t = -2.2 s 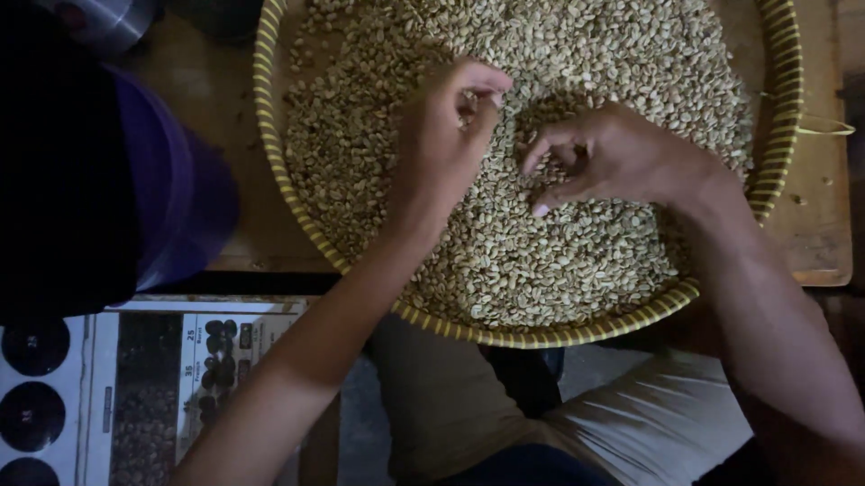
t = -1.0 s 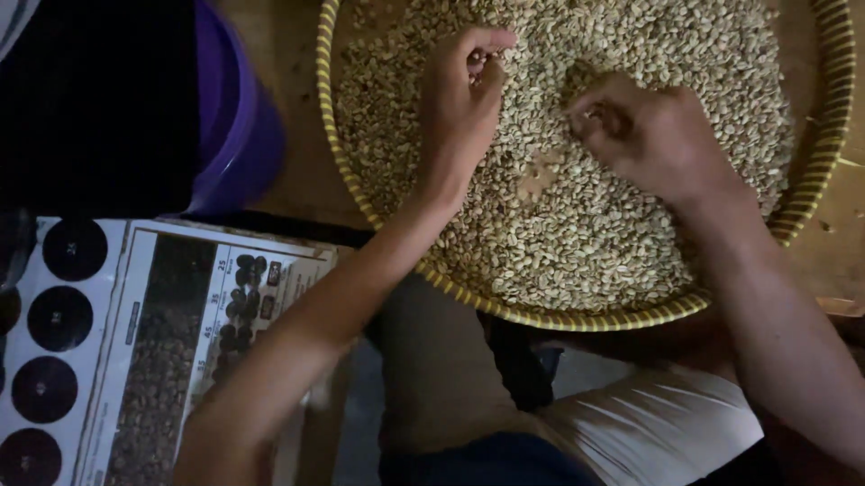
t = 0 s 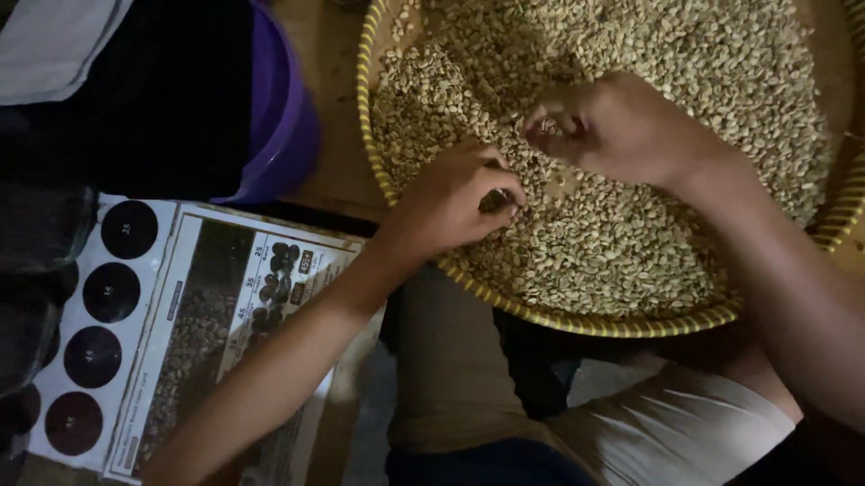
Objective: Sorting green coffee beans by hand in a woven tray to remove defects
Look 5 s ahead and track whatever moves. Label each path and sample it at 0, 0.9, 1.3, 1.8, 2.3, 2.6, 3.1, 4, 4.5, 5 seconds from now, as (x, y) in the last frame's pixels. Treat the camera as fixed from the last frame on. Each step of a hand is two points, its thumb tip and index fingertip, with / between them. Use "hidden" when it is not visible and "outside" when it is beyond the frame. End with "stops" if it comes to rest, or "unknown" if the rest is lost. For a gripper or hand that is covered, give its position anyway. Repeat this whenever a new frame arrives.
left hand: (518, 208)/(519, 203) (533, 207)/(528, 198) (535, 113)/(530, 118) (484, 103)/(472, 71) (642, 224)/(638, 136) (632, 208)/(636, 123) (650, 176)/(661, 108) (630, 81)/(637, 72) (738, 158)/(733, 71) (523, 77)/(589, 21)
right hand: (535, 150)/(526, 136) (554, 119)/(543, 110) (539, 141)/(554, 126) (588, 76)/(592, 113) (624, 28)/(611, 57) (697, 19)/(725, 63) outside (842, 203)/(853, 195) (834, 197)/(840, 188) (760, 194)/(757, 180)

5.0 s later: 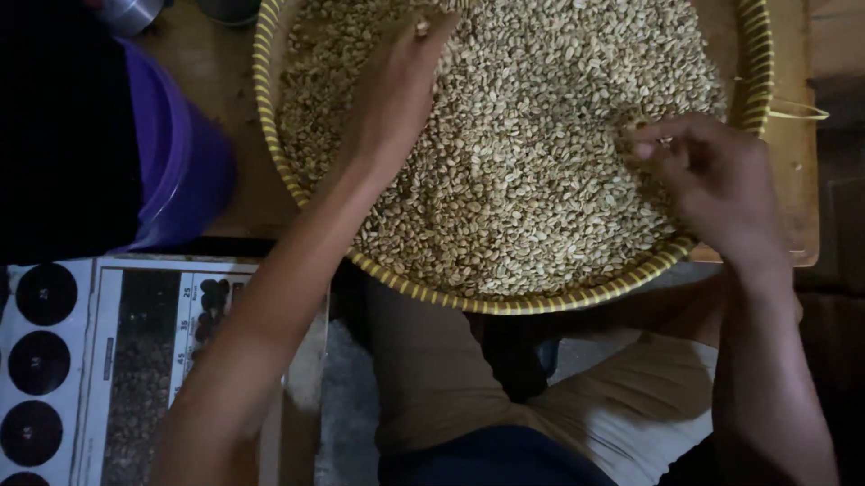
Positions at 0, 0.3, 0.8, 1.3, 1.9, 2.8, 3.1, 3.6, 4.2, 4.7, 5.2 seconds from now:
pile of green coffee beans: (503, 128) (501, 129) (501, 129) (501, 129) (501, 129) (501, 129) (501, 129) (494, 133) (475, 126) stops
left hand: (407, 74)/(453, 11) (446, 85)/(443, 21) (401, 54)/(405, 53) (377, 44)/(376, 42) (418, 138)/(410, 141) (447, 107)/(432, 99) (448, 108)/(438, 97) (475, 125)/(505, 114) (388, 61)/(410, 55) (342, 40)/(390, 70) (333, 39)/(385, 69)
right hand: (634, 151)/(631, 139) (551, 120)/(539, 110) (471, 117)/(464, 108) (464, 176)/(450, 167) (474, 118)/(461, 121) (461, 85)/(462, 130) (479, 73)/(493, 98) (513, 14)/(504, 31) (473, 104)/(467, 99) (439, 165)/(431, 141) (439, 201)/(423, 186)

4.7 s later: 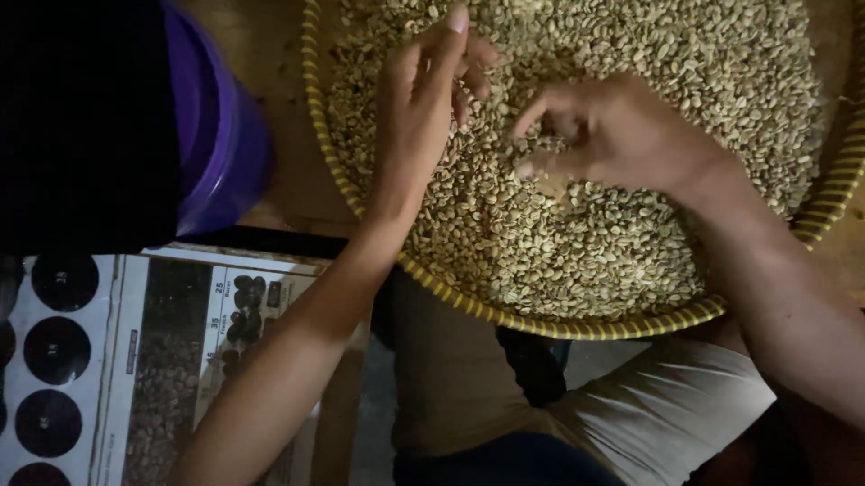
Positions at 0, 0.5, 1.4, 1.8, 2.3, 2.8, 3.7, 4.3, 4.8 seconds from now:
pile of green coffee beans: (570, 135) (570, 135) (570, 135) (588, 131) (603, 142) (608, 137) (583, 146) stops
left hand: (458, 29)/(494, 65) (448, 27)/(488, 63) (451, 56)/(474, 67) (679, 233)/(695, 141) (606, 76)/outside (545, 71)/outside (631, 149)/(637, 43) (554, 60)/(569, 40) (545, 57)/(548, 32)
right hand: (525, 176)/(519, 148) (522, 217)/(504, 199) (614, 41)/(594, 59) outside/(774, 10) outside outside/(657, 8) (754, 48)/(755, 50) (618, 87)/(614, 84) (586, 152)/(584, 140)

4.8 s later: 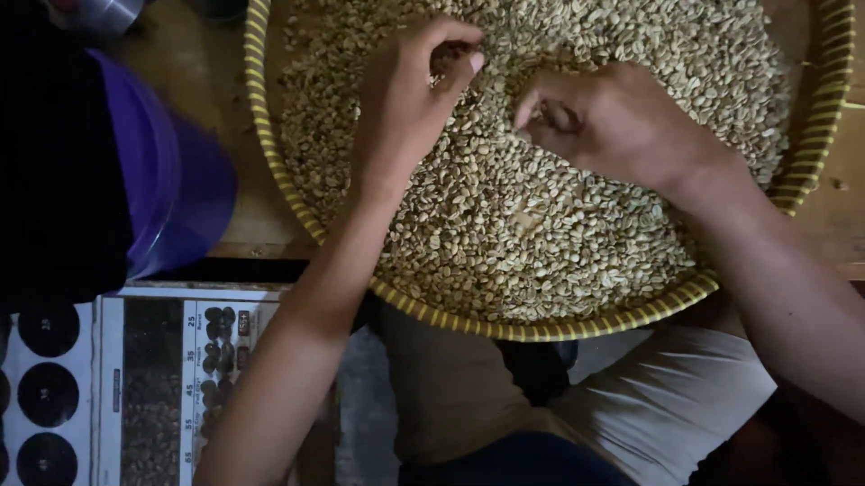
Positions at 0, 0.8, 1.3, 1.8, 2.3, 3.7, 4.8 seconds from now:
left hand: (475, 60)/(474, 34) (483, 72)/(479, 53) (484, 181)/(478, 160) (439, 144)/(452, 130) (436, 160)/(454, 154) (449, 154)/(456, 139) (426, 136)/(444, 134)
right hand: (528, 150)/(523, 138) (524, 228)/(515, 224) (607, 97)/(613, 124) (517, 165)/(521, 149) (525, 161)/(498, 168) (537, 215)/(525, 204) (540, 178)/(510, 188)

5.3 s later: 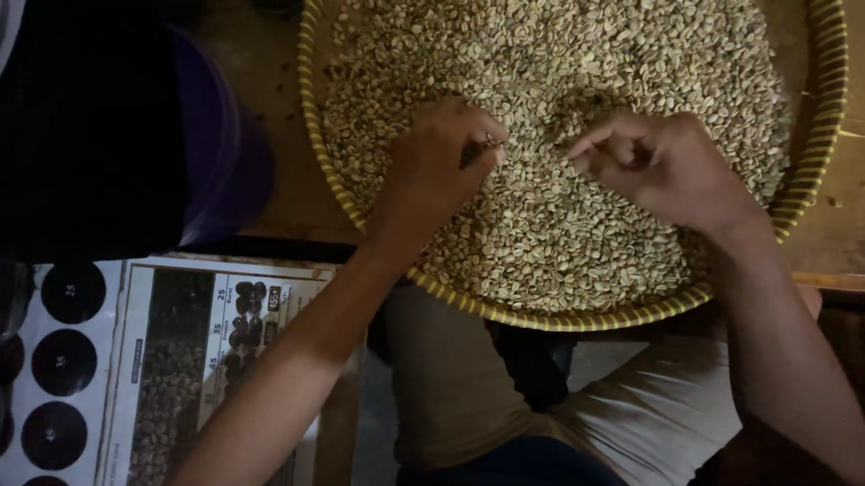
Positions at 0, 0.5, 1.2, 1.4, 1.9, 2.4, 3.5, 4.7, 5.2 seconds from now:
left hand: (502, 153)/(501, 141) (486, 136)/(499, 132) (491, 140)/(499, 135) (492, 141)/(498, 138) (497, 151)/(509, 139) (483, 162)/(501, 163) (498, 172)/(523, 168) (498, 179)/(530, 169) (526, 186)/(563, 155)
right hand: (582, 175)/(570, 163) (570, 200)/(572, 175) (600, 155)/(569, 128) (601, 150)/(577, 136) (600, 144)/(575, 122) (596, 158)/(582, 167) (602, 192)/(588, 187) (627, 172)/(611, 168) (712, 99)/(724, 157)

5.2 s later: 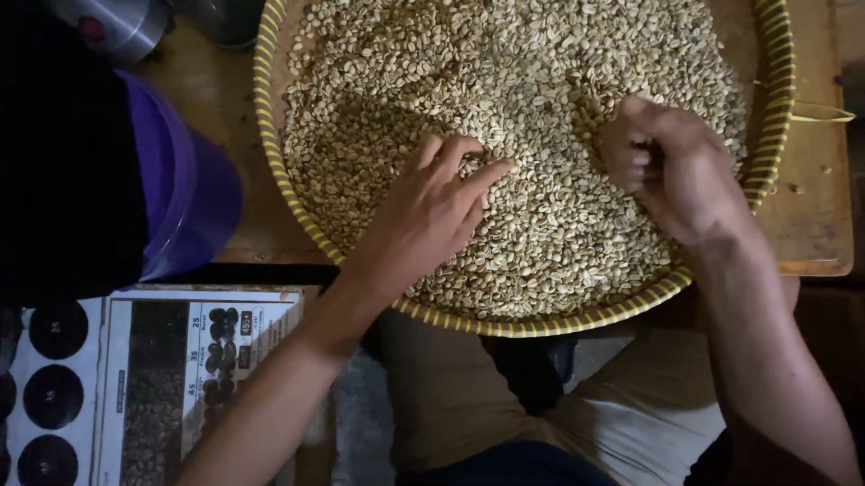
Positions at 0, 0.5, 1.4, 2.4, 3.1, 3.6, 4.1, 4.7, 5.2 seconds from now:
left hand: (474, 198)/(505, 166) (504, 188)/(506, 186) (494, 120)/(482, 113) (496, 163)/(492, 137) (467, 134)/(484, 122) (485, 160)/(487, 140) (473, 145)/(476, 134) (449, 121)/(458, 109) (467, 134)/(469, 116)
right hand: (630, 105)/(648, 159) (615, 117)/(634, 163) (534, 87)/(551, 132) (554, 105)/(522, 113) (527, 156)/(518, 150) (530, 176)/(508, 181) (528, 195)/(507, 194) (538, 144)/(508, 143) (552, 119)/(529, 117)

